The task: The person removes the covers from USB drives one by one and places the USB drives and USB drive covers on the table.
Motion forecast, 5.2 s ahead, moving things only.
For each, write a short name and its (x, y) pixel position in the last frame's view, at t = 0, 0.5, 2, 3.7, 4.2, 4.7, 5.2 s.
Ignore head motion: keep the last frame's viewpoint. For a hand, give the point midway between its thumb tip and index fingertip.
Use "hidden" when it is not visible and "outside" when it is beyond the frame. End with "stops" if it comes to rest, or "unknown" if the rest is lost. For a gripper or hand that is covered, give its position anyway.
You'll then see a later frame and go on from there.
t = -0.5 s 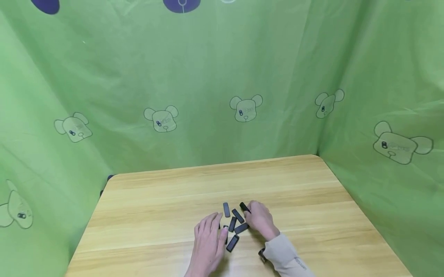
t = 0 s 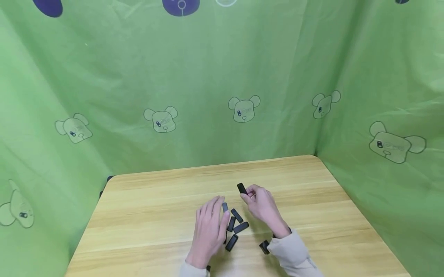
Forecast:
black USB drive: (242, 189) (236, 191) (232, 210) (246, 208) (260, 187) (265, 179) (270, 175)
small black USB cover: hidden hidden hidden hidden (178, 188) (186, 193) (187, 197)
left hand: (236, 203) (236, 192) (241, 203) unknown
right hand: (253, 194) (247, 198) (239, 214) (257, 213) (269, 193) (275, 182) (280, 176)

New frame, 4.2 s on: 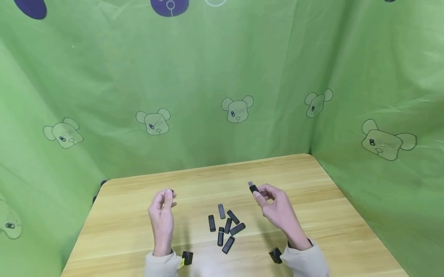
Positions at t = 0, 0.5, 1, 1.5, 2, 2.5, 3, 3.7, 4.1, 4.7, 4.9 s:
black USB drive: (254, 189) (259, 180) (264, 175) (262, 176) (262, 180) stops
small black USB cover: (171, 192) (180, 196) (181, 200) (182, 204) (179, 208) (180, 208) (181, 207) (181, 205) (181, 198) (184, 192) (185, 191)
left hand: (184, 191) (196, 193) (196, 197) (194, 200) (193, 203) (194, 203) (197, 203) (195, 202) (193, 197) (197, 191) (197, 190)
right hand: (263, 194) (269, 182) (275, 176) (272, 177) (273, 181) (274, 183) (275, 182) (280, 178) (277, 174) (272, 176) (273, 180)

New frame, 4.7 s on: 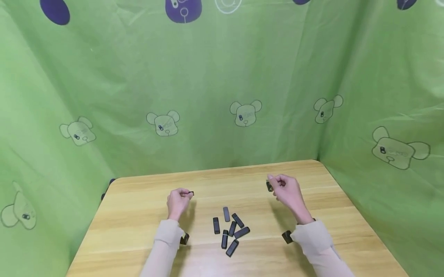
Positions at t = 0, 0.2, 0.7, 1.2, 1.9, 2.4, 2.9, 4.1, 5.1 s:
left hand: (203, 192) (203, 192) (203, 194) (202, 194) (202, 193) (203, 192) (202, 191) (204, 203) (201, 223)
right hand: (279, 180) (280, 184) (278, 194) (280, 199) (284, 203) (284, 204) (279, 205) (258, 222) (255, 229)

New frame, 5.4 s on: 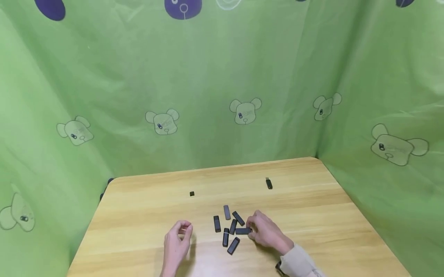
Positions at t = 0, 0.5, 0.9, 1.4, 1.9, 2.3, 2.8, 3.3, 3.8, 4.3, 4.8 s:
black USB drive: (243, 231) (246, 223) (243, 207) (239, 195) (234, 197) (231, 201) (231, 202) (231, 205) (228, 207) stops
left hand: (202, 224) (206, 221) (209, 214) (221, 206) (234, 198) (236, 196) (236, 197) (237, 199) (233, 201) stops
right hand: (258, 231) (260, 224) (257, 210) (252, 199) (248, 201) (244, 205) (239, 206) (240, 208) (240, 213) (237, 209) (237, 211)

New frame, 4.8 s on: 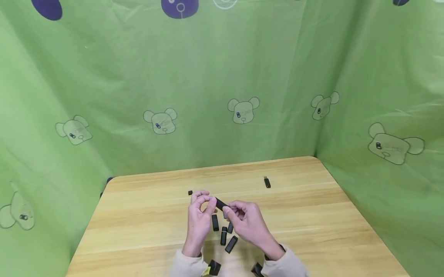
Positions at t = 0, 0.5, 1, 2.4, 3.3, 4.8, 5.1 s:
black USB drive: (221, 205) (248, 196) (261, 174) (260, 184) stops
small black USB cover: hidden hidden hidden (188, 201) (193, 198) (196, 190) (196, 190)
right hand: (234, 210) (259, 203) (271, 179) (274, 189) (271, 186) (263, 201) (264, 201)

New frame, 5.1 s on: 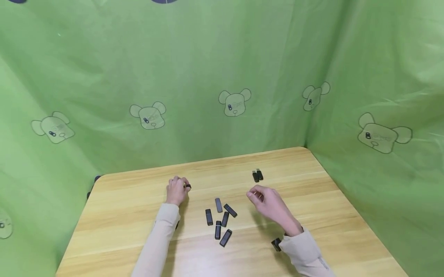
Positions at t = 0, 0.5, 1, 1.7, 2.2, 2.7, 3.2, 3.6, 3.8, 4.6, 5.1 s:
black USB drive: (230, 211) (230, 211) (230, 211) (230, 211) (230, 211) (230, 209) (230, 208) (230, 208) (231, 208) (232, 204) (233, 195)
left hand: (201, 186) (200, 187) (196, 178) (187, 194) (194, 205) (201, 210) (203, 211) (204, 211) (204, 211) (206, 211) (208, 211)
right hand: (257, 195) (258, 196) (258, 195) (254, 198) (248, 202) (245, 207) (245, 212) (244, 214) (245, 214) (245, 211) (245, 201)

